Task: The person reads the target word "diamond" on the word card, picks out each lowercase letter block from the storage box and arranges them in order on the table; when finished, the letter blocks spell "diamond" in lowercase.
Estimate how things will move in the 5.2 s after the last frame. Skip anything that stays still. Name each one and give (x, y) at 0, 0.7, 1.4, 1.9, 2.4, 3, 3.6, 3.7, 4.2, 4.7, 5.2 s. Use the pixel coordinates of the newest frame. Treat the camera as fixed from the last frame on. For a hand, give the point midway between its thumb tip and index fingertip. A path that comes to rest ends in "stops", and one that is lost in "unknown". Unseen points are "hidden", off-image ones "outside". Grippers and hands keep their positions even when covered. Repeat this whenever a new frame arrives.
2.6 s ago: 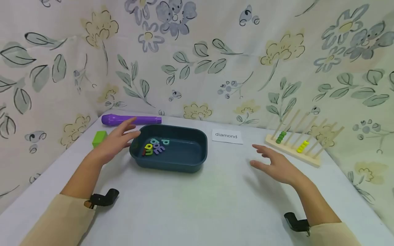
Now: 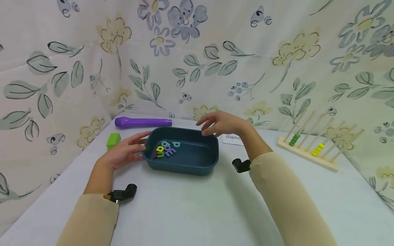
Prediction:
teal letter d block: (176, 144) (176, 144) (176, 144) (176, 144) (175, 149) (176, 150) (175, 149) (175, 148) (175, 142) (178, 133) (189, 132)
right hand: (198, 130) (186, 129) (175, 138) (176, 144) (176, 147) (177, 153) (176, 151) (176, 150) (176, 143) (178, 133) (189, 133)

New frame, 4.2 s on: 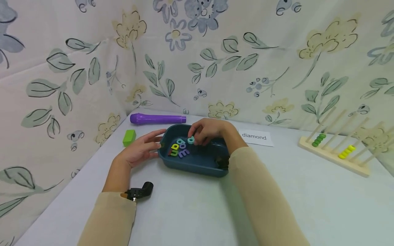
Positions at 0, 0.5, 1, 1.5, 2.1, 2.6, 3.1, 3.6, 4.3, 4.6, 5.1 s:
teal letter d block: (191, 140) (194, 132) (206, 131) (221, 131) (240, 129) (251, 144) (253, 156) (249, 163) stops
right hand: (191, 141) (194, 132) (205, 132) (220, 131) (239, 132) (252, 146) (253, 158) (249, 165) (248, 166) (247, 166) (249, 157)

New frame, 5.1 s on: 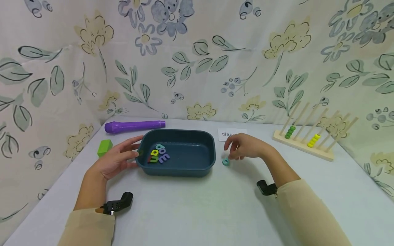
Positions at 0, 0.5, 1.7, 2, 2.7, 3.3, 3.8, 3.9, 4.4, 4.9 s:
right hand: (227, 155) (221, 143) (177, 128) (174, 132) (165, 137) (155, 145) (148, 153) (149, 155) (148, 158) (150, 159)

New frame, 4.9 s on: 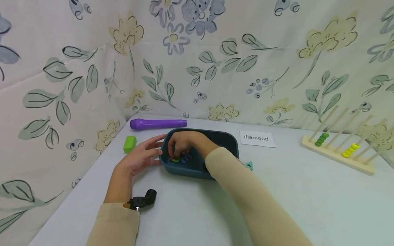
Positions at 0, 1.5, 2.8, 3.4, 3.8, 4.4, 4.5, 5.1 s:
dark red letter i block: (171, 159) (180, 141) (218, 142) (231, 142) (242, 146) (254, 152) (256, 153) (262, 160)
right hand: (172, 158) (181, 142) (220, 140) (232, 140) (241, 143) (253, 148) (255, 149) (260, 157)

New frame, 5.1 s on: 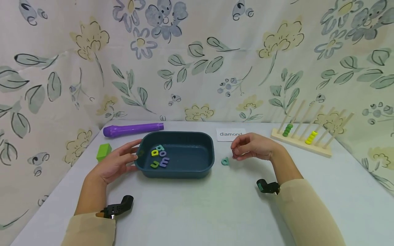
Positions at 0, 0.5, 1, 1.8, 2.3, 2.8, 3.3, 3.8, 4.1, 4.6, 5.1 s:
dark red letter i block: (234, 154) (233, 158) (232, 161) stops
right hand: (232, 151) (233, 155) (232, 159) (231, 160) (231, 162) (231, 162) (231, 162) (231, 158) (228, 151) (222, 142) (216, 132)

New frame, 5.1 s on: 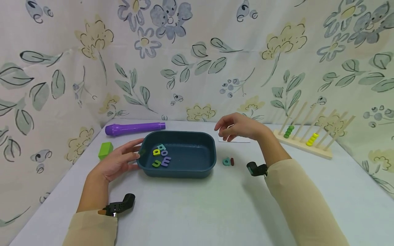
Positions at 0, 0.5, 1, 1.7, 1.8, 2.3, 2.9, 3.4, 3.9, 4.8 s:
right hand: (218, 132) (202, 126) (182, 127) (163, 139) (161, 141) (155, 148) (155, 154) (157, 157) (157, 157) (154, 148)

